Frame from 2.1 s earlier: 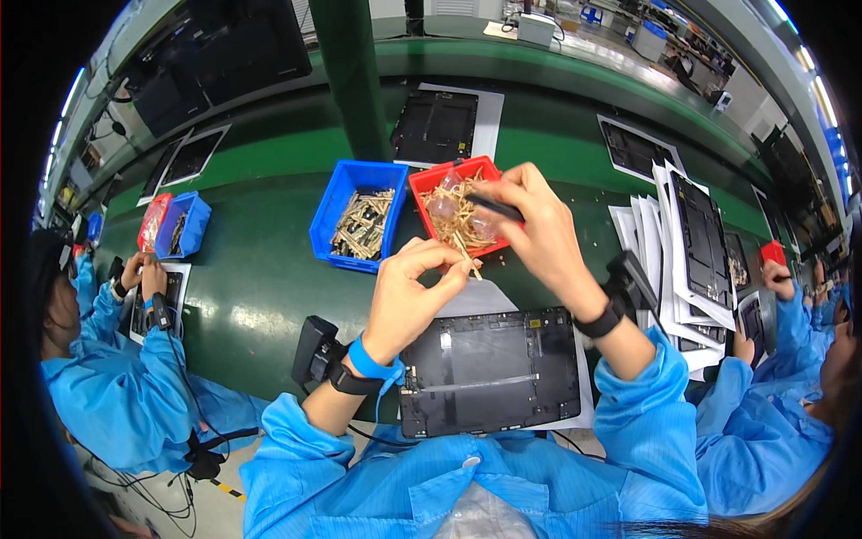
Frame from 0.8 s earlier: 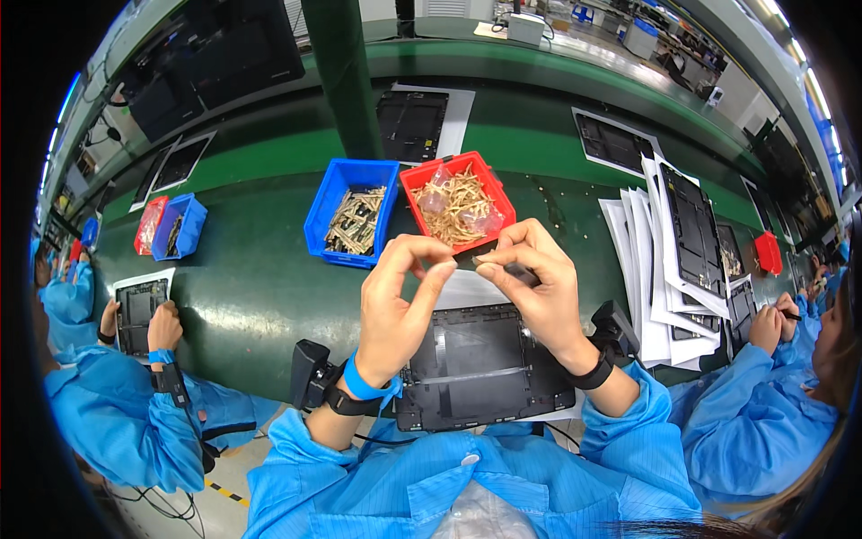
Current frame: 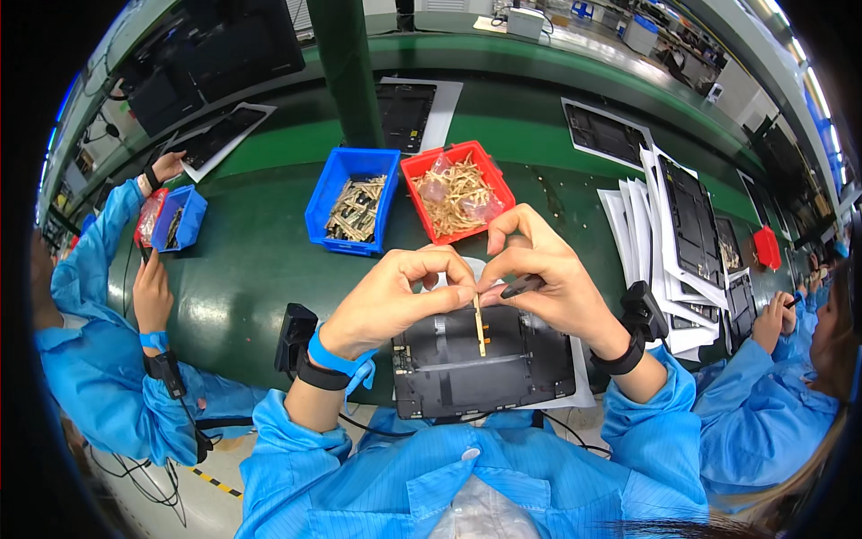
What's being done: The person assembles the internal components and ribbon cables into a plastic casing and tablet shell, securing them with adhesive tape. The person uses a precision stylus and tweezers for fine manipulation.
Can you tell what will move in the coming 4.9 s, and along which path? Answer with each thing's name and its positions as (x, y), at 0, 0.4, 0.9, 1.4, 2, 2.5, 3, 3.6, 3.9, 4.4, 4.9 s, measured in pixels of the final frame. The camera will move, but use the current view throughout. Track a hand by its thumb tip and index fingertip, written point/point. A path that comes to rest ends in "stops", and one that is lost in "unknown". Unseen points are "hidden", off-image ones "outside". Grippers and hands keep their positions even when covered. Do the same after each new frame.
black tweezers: (523, 286) (507, 286) (500, 161) (561, 298) (495, 302) (493, 292) (472, 295) (471, 296) (480, 284) (486, 293) (489, 278)
thin gold ribbon cable strip: (480, 325) (483, 324) (463, 273) (479, 285) (471, 285) (428, 299) (412, 300) (411, 301) (423, 298) stops
left hand: (468, 295)/(469, 296) (475, 299)/(477, 302) (441, 273)/(439, 278) (459, 288)/(459, 289) (464, 297)/(464, 294) (407, 331)/(412, 319) (408, 336)/(405, 315) (406, 340)/(418, 314) (406, 336)/(421, 308) stops
right hand: (486, 305)/(484, 281) (485, 309)/(492, 281) (493, 163)/(495, 149) (521, 300)/(520, 291) (487, 333)/(495, 324) (461, 304)/(464, 295) (442, 303)/(447, 297) (441, 303)/(446, 297) (450, 298)/(454, 286) (458, 304)/(461, 293) (457, 292)/(461, 289)

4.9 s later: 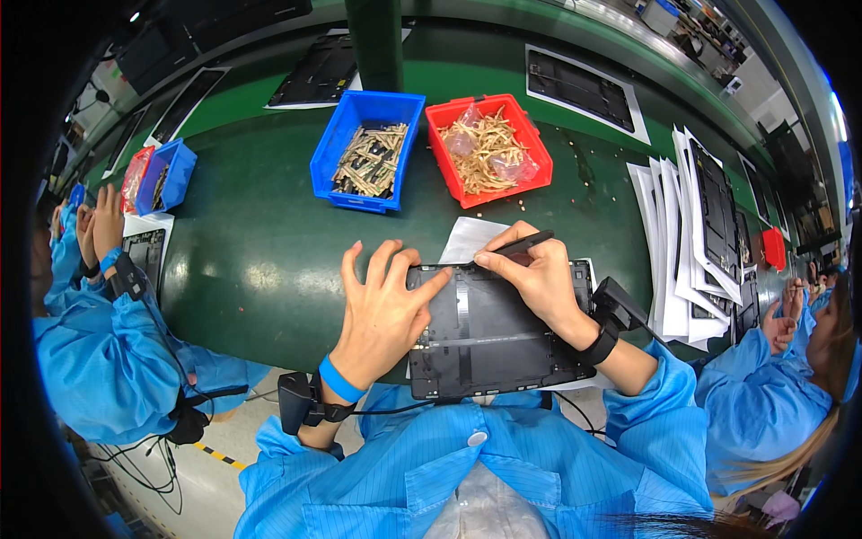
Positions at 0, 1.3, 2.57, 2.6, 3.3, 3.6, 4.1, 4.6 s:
black tweezers: (516, 245) (533, 260) (523, 271) (524, 273) (506, 294) (521, 298) (524, 288) (520, 286)
left hand: (416, 303)/(446, 275) (423, 305)/(458, 274) (445, 301)/(467, 272) (443, 300)/(467, 271) (478, 270)/(482, 261) (462, 269)/(462, 259) (484, 218)/(489, 210) (469, 262)/(470, 258)
right hand: (480, 258)/(483, 255) (499, 269)/(507, 259) (492, 274)/(503, 265) (492, 276)/(503, 267) (498, 313)/(499, 305) (498, 292)/(507, 287) (499, 281)/(509, 273) (497, 281)/(507, 275)

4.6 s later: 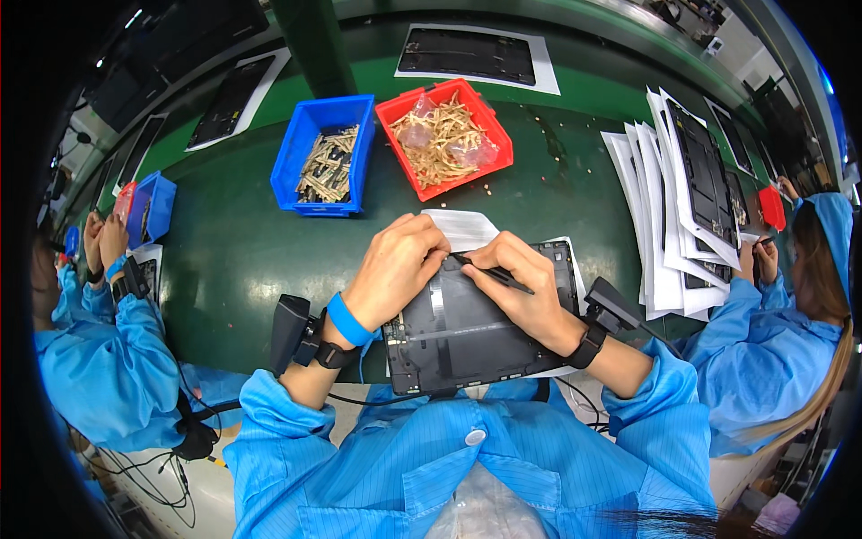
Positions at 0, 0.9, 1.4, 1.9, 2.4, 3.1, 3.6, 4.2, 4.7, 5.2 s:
black tablet shell on white sheet: (481, 319) (481, 319) (481, 319) (481, 319) (481, 319) (481, 319) (513, 313) (510, 304) (486, 320) (490, 277)
black tweezers: (494, 274) (503, 275) (517, 269) (462, 272) (446, 275) (547, 249) (518, 228) (550, 220) (569, 218) (572, 186)
left hand: (441, 254)/(440, 250) (417, 248)/(418, 238) (429, 286)/(445, 258) (425, 288)/(441, 261) (419, 293)/(430, 262) (412, 258)/(409, 249) (443, 258)/(438, 247) (454, 247)/(454, 233) (400, 218)/(409, 200) (381, 202)/(400, 184)
right hand: (470, 271)/(479, 263) (474, 273)/(482, 263) (486, 264)/(494, 255) (476, 261)/(471, 252) (456, 261)/(456, 255) (538, 246)/(544, 233) (498, 250)/(502, 224) (523, 244)/(516, 207) (537, 252)/(529, 247) (539, 220)/(527, 221)

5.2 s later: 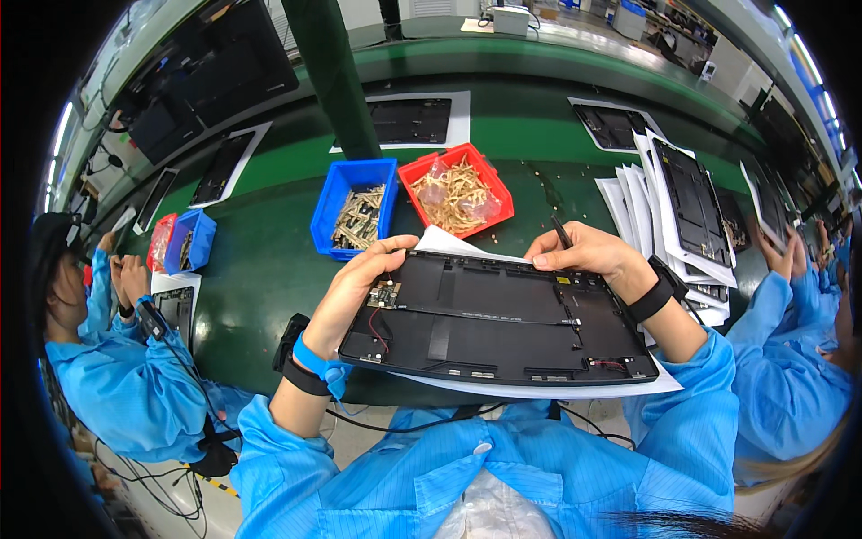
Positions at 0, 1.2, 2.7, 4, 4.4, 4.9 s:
black tablet shell on white sheet: (492, 318) (411, 123) stops
black tablet shell on white sheet: (405, 120) (405, 120) (322, 138) (509, 324) (488, 361) (488, 361)
black tweezers: (562, 234) (460, 106) hidden hidden (598, 302) (559, 279)
thin gold ribbon cable strip: hidden hidden hidden (342, 197) (461, 278) (493, 313)
left hand: (396, 255)/(413, 239) (292, 526)/(214, 532) (374, 227)/(370, 216) (326, 200)/(336, 198) (437, 291)/(440, 286) (467, 332)/(467, 319)
right hand: (532, 267)/(525, 268) (448, 123)/(471, 124) (394, 119)/(399, 116) (615, 323)/(611, 293) (569, 310)/(575, 290) (512, 305)/(510, 305)

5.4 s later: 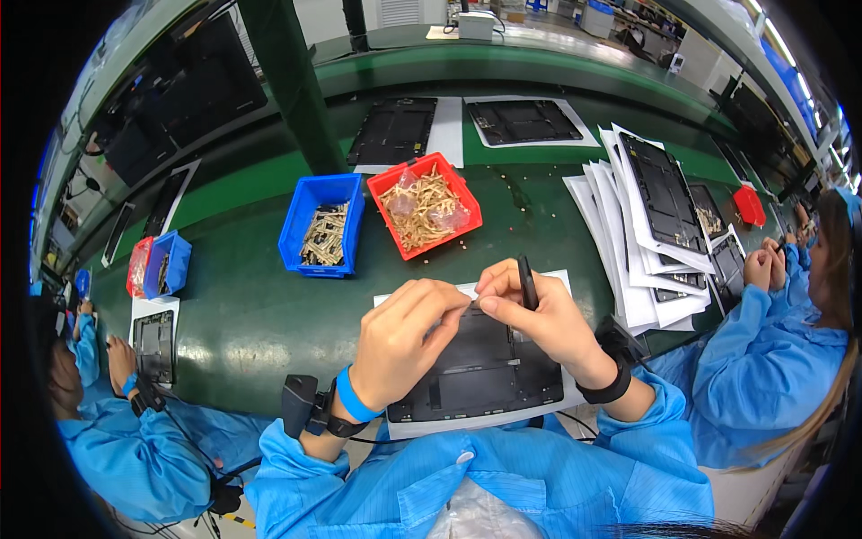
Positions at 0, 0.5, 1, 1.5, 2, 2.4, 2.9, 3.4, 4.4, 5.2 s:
black tweezers: (527, 284) (515, 280) (511, 297) (478, 365) (497, 322) (480, 339) (452, 218) (461, 247) (458, 230) (441, 271)
thin gold ribbon cable strip: (473, 302) (470, 304) (465, 301) (459, 301) (452, 275) (456, 284) (414, 240) (426, 239) (412, 234) (412, 240)
left hand: (452, 313)/(459, 300) (450, 319)/(461, 307) (450, 315)/(453, 298) (447, 305)/(451, 302) (443, 309)/(444, 301) (447, 311)/(447, 306) (407, 257)/(414, 256) (418, 259)/(416, 255) (410, 243)/(402, 233) (408, 249)/(400, 235)
right hand: (480, 303)/(481, 301) (476, 307)/(475, 311) (473, 311)/(475, 306) (477, 325)/(468, 313) (475, 310)/(470, 295) (480, 306)/(466, 300) (456, 217)/(433, 197) (434, 257)/(434, 239) (424, 238)/(423, 223) (436, 244)/(423, 231)

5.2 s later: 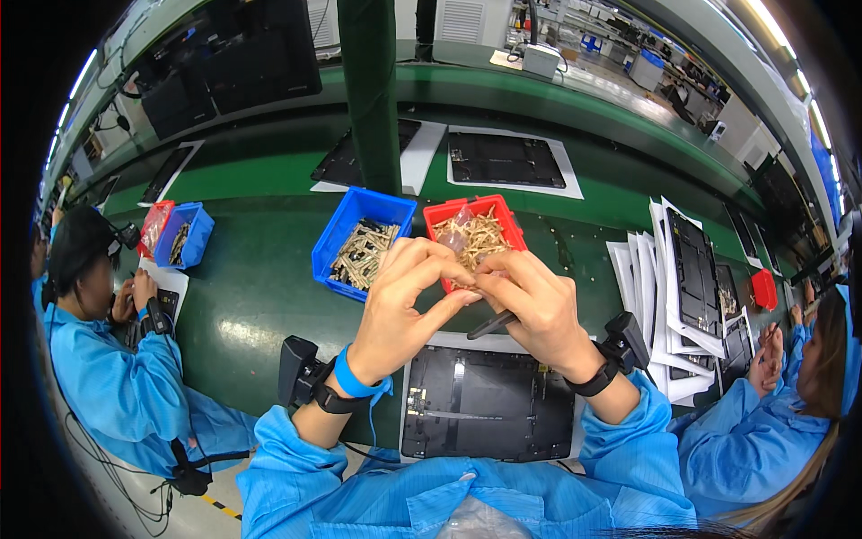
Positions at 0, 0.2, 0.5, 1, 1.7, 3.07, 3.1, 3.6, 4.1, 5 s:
black tweezers: (492, 323) (486, 331) (504, 302) (497, 312) (512, 308) (525, 377) (525, 373) (496, 350) (493, 348) (509, 349)
thin gold ribbon cable strip: (470, 287) (473, 285) (460, 276) (467, 290) (479, 356) (463, 333) (470, 334) (445, 350) (445, 348) (460, 349)
left hand: (465, 295)/(461, 281) (462, 297)/(462, 285) (453, 287)/(450, 279) (455, 296)/(454, 288) (466, 327)/(469, 331) (447, 344)/(448, 344) (441, 348)/(440, 345) (428, 381)/(429, 361) (430, 380)/(437, 359) unknown
right hand: (491, 295)/(484, 281) (490, 301)/(479, 288) (472, 287)/(474, 277) (471, 293)/(472, 282) (477, 339)/(484, 325) (495, 369)/(497, 358) (494, 365)/(498, 353) (470, 354)/(473, 345) (468, 353)/(471, 343) (483, 356)/(487, 343)

